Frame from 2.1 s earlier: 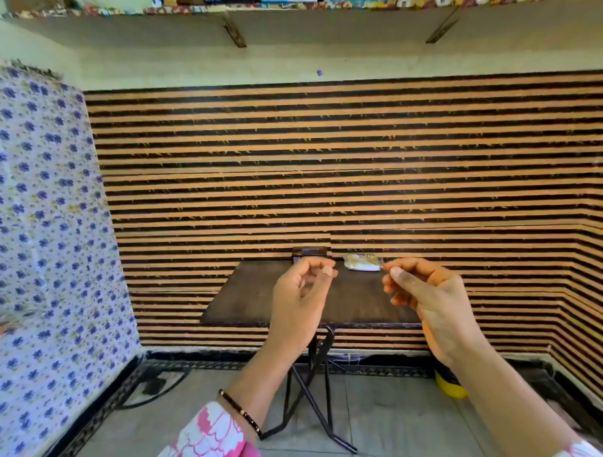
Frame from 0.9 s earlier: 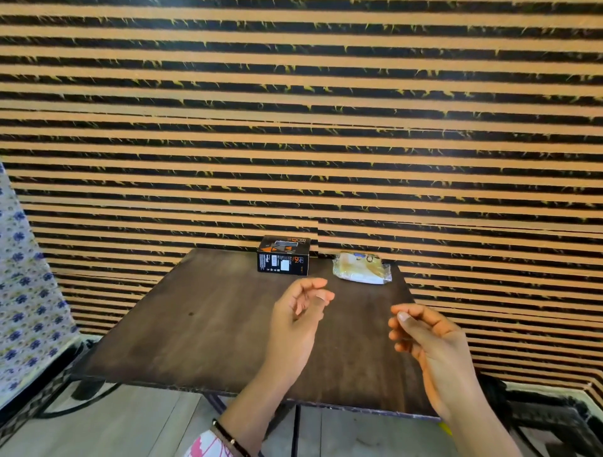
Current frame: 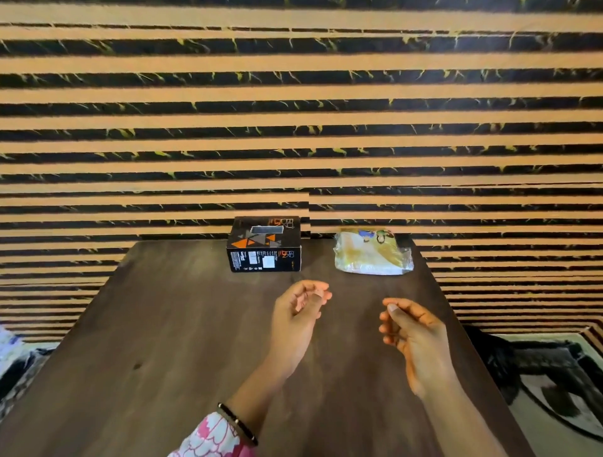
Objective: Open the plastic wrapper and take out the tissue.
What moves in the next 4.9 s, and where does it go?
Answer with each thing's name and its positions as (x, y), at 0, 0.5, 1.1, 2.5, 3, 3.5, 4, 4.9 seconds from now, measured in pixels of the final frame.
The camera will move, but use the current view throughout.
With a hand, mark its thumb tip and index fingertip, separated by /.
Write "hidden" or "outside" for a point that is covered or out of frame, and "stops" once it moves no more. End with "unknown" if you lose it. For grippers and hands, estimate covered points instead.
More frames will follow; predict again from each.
clear plastic wrapper with yellow print: (372, 253) (372, 253) (372, 254) (340, 357) (339, 357) (327, 307) (331, 312) (332, 325)
stack of white tissues with orange border: (372, 254) (372, 254) (371, 256) (339, 363) (340, 362) (327, 309) (328, 311) (330, 318)
left hand: (320, 292)/(329, 290) (347, 266)/(348, 262) (344, 265)/(341, 260) (348, 389)/(334, 335) (349, 388)/(334, 336) (339, 335)/(321, 297) (341, 357)/(334, 340) (341, 385)/(339, 370)
right hand: (388, 308)/(380, 303) (411, 270)/(407, 263) (401, 272)/(403, 264) (346, 367)/(353, 350) (335, 371)/(341, 374) (353, 332)/(346, 330) (363, 378)/(357, 353) (368, 411)/(361, 414)

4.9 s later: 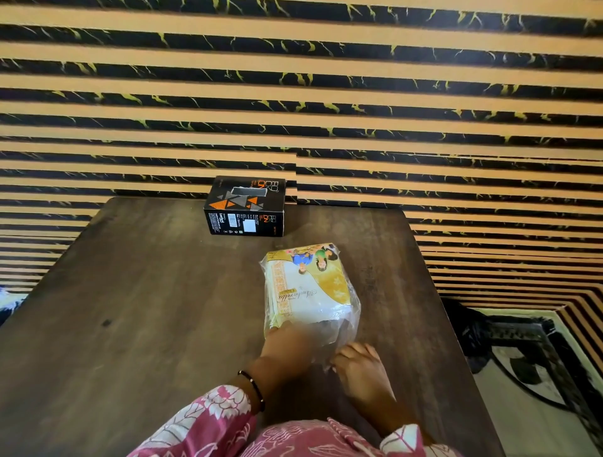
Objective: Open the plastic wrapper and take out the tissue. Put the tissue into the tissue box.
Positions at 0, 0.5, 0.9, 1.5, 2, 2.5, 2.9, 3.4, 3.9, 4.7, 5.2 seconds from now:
clear plastic wrapper with yellow print: (309, 294) (315, 297) (314, 293) (318, 299) (324, 307) (330, 334) (266, 320) (281, 312) (285, 324) (249, 336) (165, 330)
stack of white tissues with orange border: (306, 287) (309, 287) (308, 289) (310, 293) (310, 300) (324, 335) (354, 325) (392, 305) stops
left hand: (311, 352)/(311, 338) (308, 314)/(313, 315) (317, 338)/(318, 330) (344, 325)/(349, 321) (340, 317)/(344, 322) (273, 309)/(281, 318) (219, 324)/(220, 332) (223, 337)/(205, 311) (275, 392)/(249, 334) (212, 371)/(204, 344) (94, 355)/(91, 328)
right hand: (335, 378)/(329, 380) (339, 383)/(329, 367) (328, 351)/(316, 335) (331, 324)/(323, 316) (334, 320)/(327, 316) (351, 340)/(339, 332) (377, 341)/(368, 332) (394, 327)/(392, 318) (359, 348)/(354, 343) (221, 369)/(242, 334) (119, 367)/(136, 328)

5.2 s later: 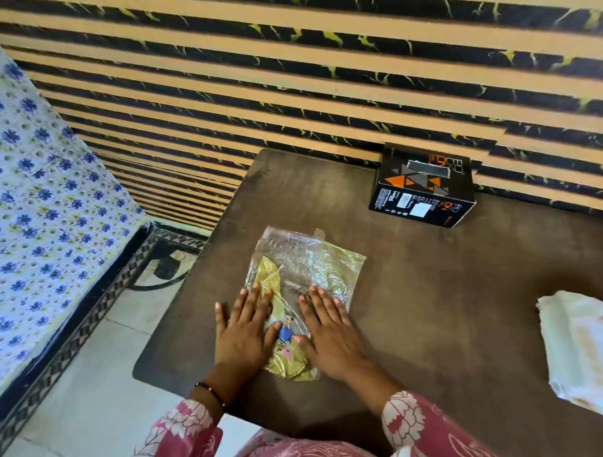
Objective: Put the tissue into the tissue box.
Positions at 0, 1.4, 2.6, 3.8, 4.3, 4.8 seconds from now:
clear plastic wrapper with yellow print: (301, 294) (249, 283) stops
black and orange tissue box: (422, 185) (425, 182) (419, 303) (407, 300) (410, 300) (417, 305)
left hand: (277, 320)/(268, 290) (396, 208)/(390, 182) (441, 308)/(434, 269) (474, 320)/(454, 272) (479, 321)/(456, 271) (480, 321)/(453, 269)
right hand: (297, 337)/(305, 299) (464, 212)/(471, 201) (495, 350)/(490, 325) (493, 341)/(502, 311) (510, 335)/(501, 309) (519, 400)/(486, 378)

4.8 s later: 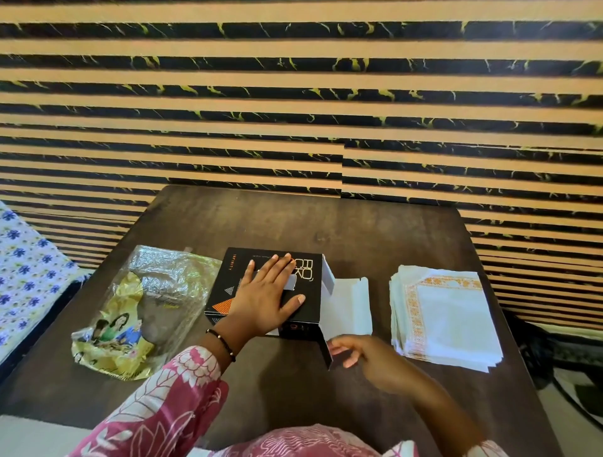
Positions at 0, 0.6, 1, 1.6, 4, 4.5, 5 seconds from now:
stack of white tissues with orange border: (445, 316) (445, 316) (445, 316) (445, 316) (343, 268) (341, 270) (340, 256)
left hand: (302, 292)/(292, 256) (323, 333)/(298, 264) stops
right hand: (352, 360)/(325, 346) (334, 313)/(319, 307) (328, 262)/(327, 255) (330, 274)/(329, 253) (328, 314)/(329, 265) (326, 342)/(329, 273) (344, 303)/(337, 263)

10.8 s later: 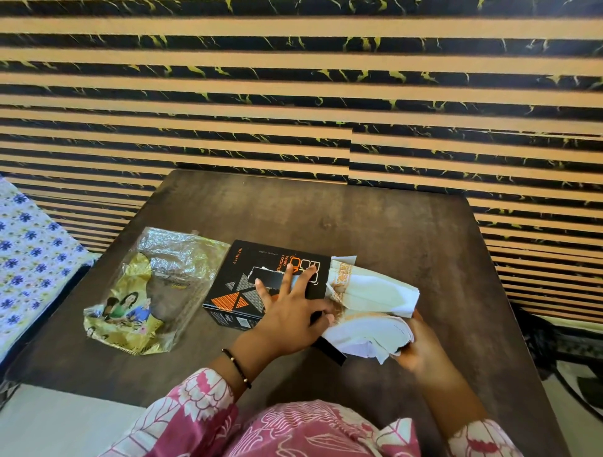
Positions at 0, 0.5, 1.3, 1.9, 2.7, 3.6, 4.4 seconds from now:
stack of white tissues with orange border: hidden (365, 317) (362, 319) (359, 311) (346, 306) (338, 309) (331, 305)
left hand: (330, 313)/(333, 311) (328, 314)/(325, 304) (332, 334)/(332, 272) (338, 322)/(336, 281) (310, 292)/(306, 257) stops

